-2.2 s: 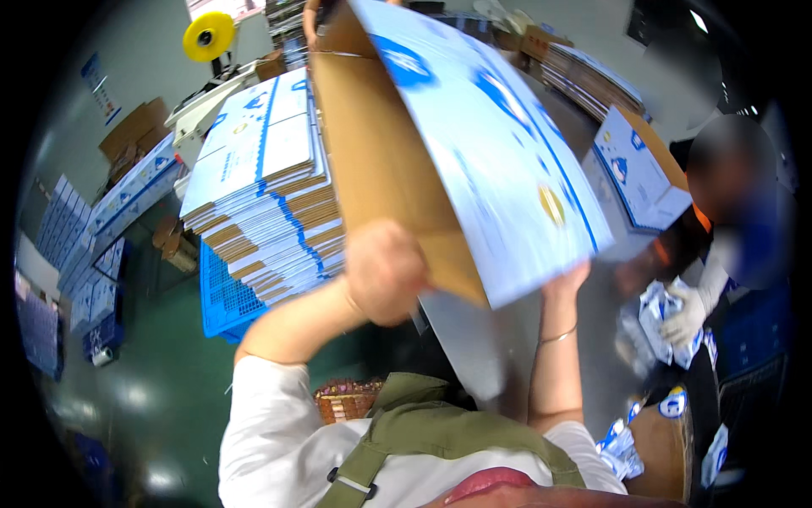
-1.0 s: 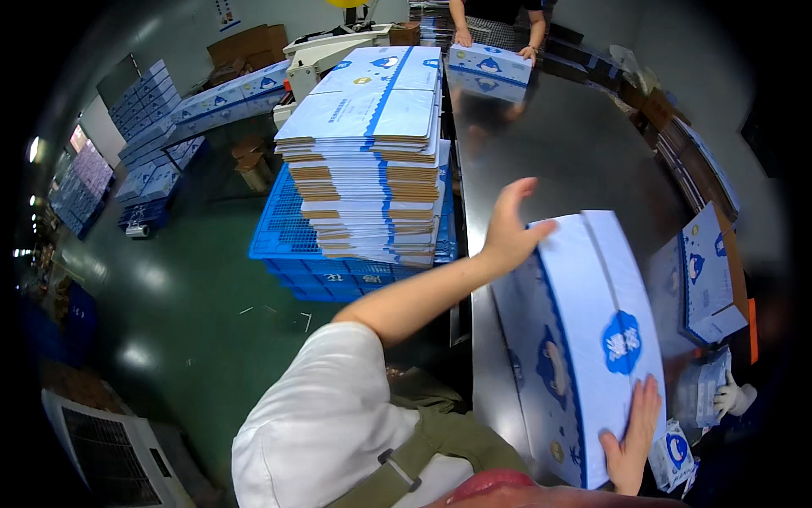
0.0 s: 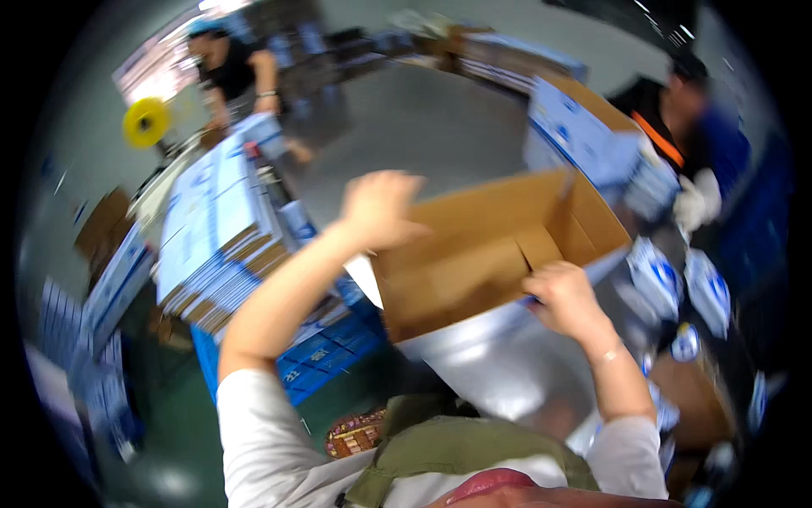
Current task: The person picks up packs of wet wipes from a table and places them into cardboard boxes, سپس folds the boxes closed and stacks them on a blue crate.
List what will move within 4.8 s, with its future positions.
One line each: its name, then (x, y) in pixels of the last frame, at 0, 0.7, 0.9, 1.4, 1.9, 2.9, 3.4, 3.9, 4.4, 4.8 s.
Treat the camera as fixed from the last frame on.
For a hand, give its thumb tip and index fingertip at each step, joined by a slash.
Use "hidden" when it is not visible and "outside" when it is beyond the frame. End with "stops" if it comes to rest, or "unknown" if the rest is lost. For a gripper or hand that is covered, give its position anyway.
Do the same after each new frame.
blue printed cardboard box: (495, 260) (449, 236) (439, 233) (436, 231) (468, 239) (448, 217) (439, 215) stops
pack of wet wipes: hidden (739, 306) (739, 306) (739, 306) (610, 294) (376, 237) stops
pack of wet wipes: hidden (662, 270) (662, 270) (662, 270) (662, 270) (662, 270) (662, 270) (662, 270) (566, 370) (582, 325)
pack of wet wipes: hidden hidden hidden hidden hidden hidden (739, 331) (684, 243) (586, 337) (606, 298)
left hand: (424, 222)/(414, 180) (361, 209)/(361, 203) (347, 209)/(349, 201) (355, 212)/(356, 204) (382, 207)/(371, 208) (370, 159)/(365, 146) (514, 344)/(516, 313) (515, 342)/(515, 314) (501, 352)/(500, 326) (529, 381)/(548, 341)
right hand: (537, 308)/(534, 296) (504, 314)/(529, 272) (501, 311)/(526, 269) (598, 281)/(605, 241) (616, 322)/(631, 289) (565, 354)/(581, 329) (727, 348)/(745, 313) (679, 272)/(689, 238) (578, 386)/(583, 337) (590, 313)/(594, 289)

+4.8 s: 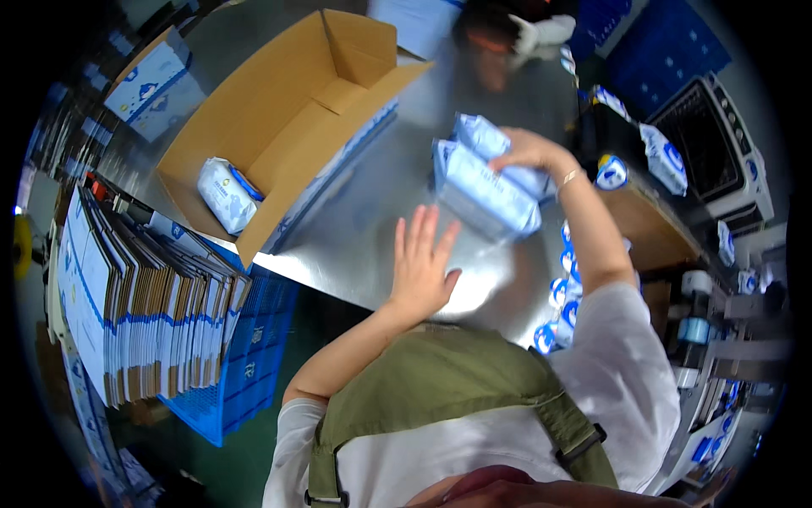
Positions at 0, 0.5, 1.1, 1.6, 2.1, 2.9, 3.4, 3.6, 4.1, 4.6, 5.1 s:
blue printed cardboard box: (289, 133) (289, 133) (289, 133) (289, 133) (289, 133) (289, 133) (289, 133) (289, 133) (289, 151) (278, 171) (117, 130)
pack of wet wipes: (486, 188) (418, 274) (419, 272) (419, 272) (419, 272) (399, 265) (304, 224) (143, 163) (221, 178) (221, 178) hidden
pack of wet wipes: (501, 152) (458, 218) (474, 210) (463, 206) (449, 207) (432, 226) (419, 164) (271, 40) (277, 156) (277, 156) hidden
pack of wet wipes: (664, 159) (664, 159) (664, 159) (664, 159) (549, 155) (467, 196) (532, 135) outside (307, 151) (307, 151) hidden
pack of wet wipes: (726, 241) (726, 241) (681, 167) (613, 86) (543, 136) (484, 162) (612, 120) outside (287, 172) (287, 172) hidden
left hand: (453, 269)/(452, 221) (424, 304)/(429, 222) (466, 235)/(444, 203) (463, 234)/(441, 204) (467, 244)/(446, 215) (382, 271)/(378, 268) (338, 239)/(277, 169) (190, 111)/(168, 95) (286, 239)/(276, 227) (102, 250)/(80, 243) (84, 339)/(79, 360)
right hand: (490, 172)/(484, 145) (440, 191)/(432, 173) (677, 189)/(694, 167) (595, 109)/(602, 75) (553, 181)/(541, 141) (484, 162)/(473, 150) (591, 132)/(581, 84) outside (428, 177)/(421, 148) (366, 239)/(411, 179) (327, 243)/(310, 222)

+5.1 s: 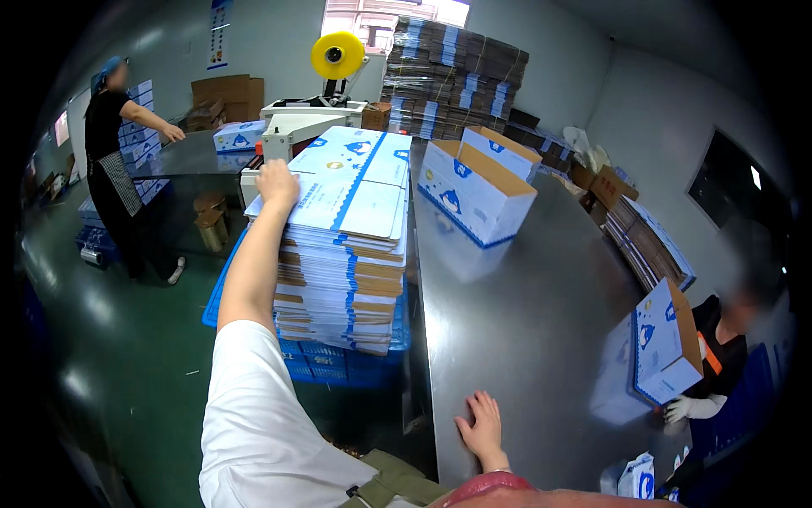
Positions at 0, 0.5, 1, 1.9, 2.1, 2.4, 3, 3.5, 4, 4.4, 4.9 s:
blue printed cardboard box: (343, 180) (345, 178) (457, 200) (546, 415) (571, 390) (553, 399) (543, 418) (526, 402) (519, 359) (521, 352) (525, 360)
left hand: (302, 179)/(280, 168) (311, 188)/(272, 183) (409, 203)/(383, 203) (485, 388)/(514, 365) (533, 341)/(538, 293) (472, 318)/(452, 295) (531, 452)/(538, 433) (480, 322)/(465, 309) (468, 283)/(459, 268) (471, 285)/(462, 270) (477, 289)/(466, 273)
right hand: (463, 415)/(474, 395) (464, 446)/(474, 434) (547, 380)/(548, 363) (574, 457)/(579, 452) (650, 401)/(667, 378) (563, 480)/(599, 439) (517, 480)/(530, 467) (515, 469)/(530, 447) (527, 456)/(558, 445) (527, 458)/(552, 450) (634, 488)/(657, 462)

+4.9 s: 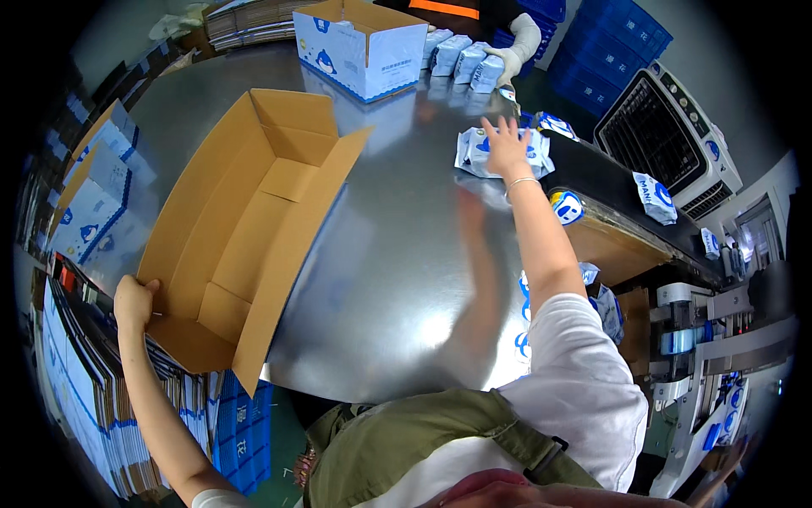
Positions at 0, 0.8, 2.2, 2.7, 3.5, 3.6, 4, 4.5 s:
blue printed cardboard box: (247, 235) (247, 247) (221, 234) stops
pack of wet wipes: (504, 152) (144, 372) (182, 310) stops
pack of wet wipes: (655, 198) (655, 198) (655, 198) (464, 210) (424, 292) (423, 288) (421, 278) (386, 347)
pack of wet wipes: (710, 243) (710, 243) (544, 135) (462, 170) (434, 253) (437, 261) (444, 248) (416, 288)
left hand: (151, 281)/(137, 286) (154, 245)/(150, 271) (388, 320)/(368, 286) (387, 319)/(373, 292) (449, 316)/(455, 282) (449, 298)/(452, 257) (448, 281)/(434, 226) (426, 333)/(398, 264)
right hand: (496, 158)/(485, 121) (250, 228)/(246, 219) (568, 156)/(562, 113) (489, 189)/(478, 145) (440, 235)/(433, 224) (441, 233)/(432, 222) (439, 225)/(427, 216) (543, 161)/(535, 122)

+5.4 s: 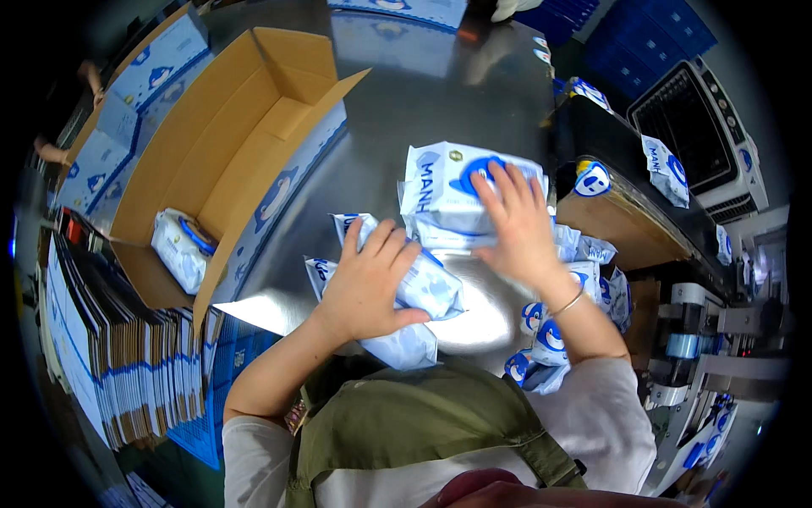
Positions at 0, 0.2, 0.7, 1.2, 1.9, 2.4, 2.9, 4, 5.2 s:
blue printed cardboard box: (231, 171) (231, 171) (231, 171) (231, 171) (245, 245) (261, 229) (133, 180) hidden hidden
blue printed cardboard box: (74, 330) (74, 330) (74, 330) (74, 330) (74, 330) (74, 330) (70, 325) (144, 200) (307, 214)
pack of wet wipes: (381, 328) (381, 328) (357, 331) (113, 182) (176, 284) (176, 284) (176, 284) hidden hidden
pack of wet wipes: (403, 267) (398, 274) (393, 281) (204, 53) (226, 251) (226, 251) (226, 251) hidden hidden
pack of wet wipes: (459, 231) (452, 214) (405, 247) outside (273, 234) (273, 234) (273, 234) hidden hidden
pack of wet wipes: (472, 184) (458, 158) (435, 217) outside (316, 240) (316, 240) (316, 240) hidden hidden
left hand: (428, 317)/(414, 248) (419, 319)/(402, 252) (358, 323)/(353, 303) (106, 248)/(86, 192) (182, 311)/(185, 281) (292, 314)/(325, 232) (72, 349)/(63, 368) (202, 403)/(179, 397) outside
right hand: (490, 231)/(482, 170) (474, 201)/(475, 130) (460, 209)/(444, 176) outside (438, 332)/(431, 262) (383, 310)/(406, 256) (221, 189)/(214, 140) (272, 51)/(251, 60) (406, 259)/(426, 246)

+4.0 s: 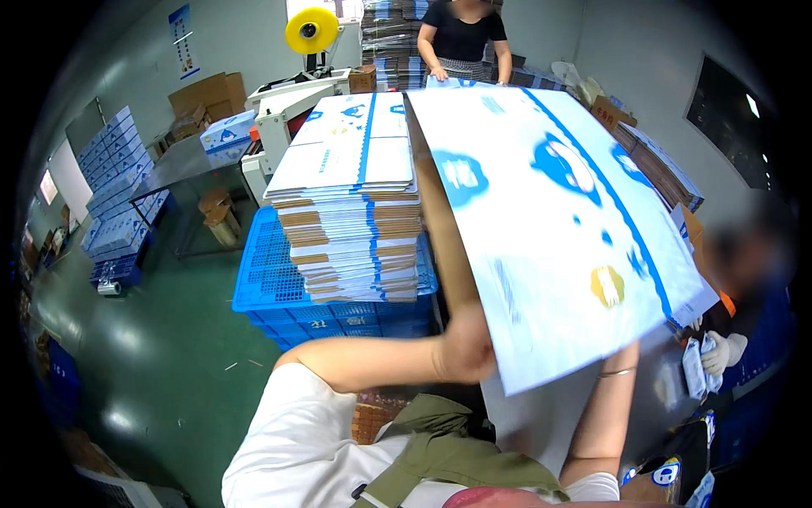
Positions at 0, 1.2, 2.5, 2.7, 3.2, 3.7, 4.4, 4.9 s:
blue printed cardboard box: (552, 229) (566, 342) (570, 354) (578, 352) (568, 344) (619, 321) (560, 318) (550, 283)
left hand: (506, 340)/(522, 323) (592, 411)/(613, 392) (520, 285)/(548, 217) (494, 314)/(545, 277) (498, 265)/(483, 232) (591, 339)/(597, 318) (513, 247)/(501, 236) (507, 232)/(501, 224)
right hand: (664, 275)/(650, 261) (590, 415)/(602, 419) (589, 412)/(604, 418) (588, 414)/(603, 419) (592, 414)/(622, 363) (561, 410)/(562, 409) (557, 393)/(573, 366) (682, 411)/(701, 375)

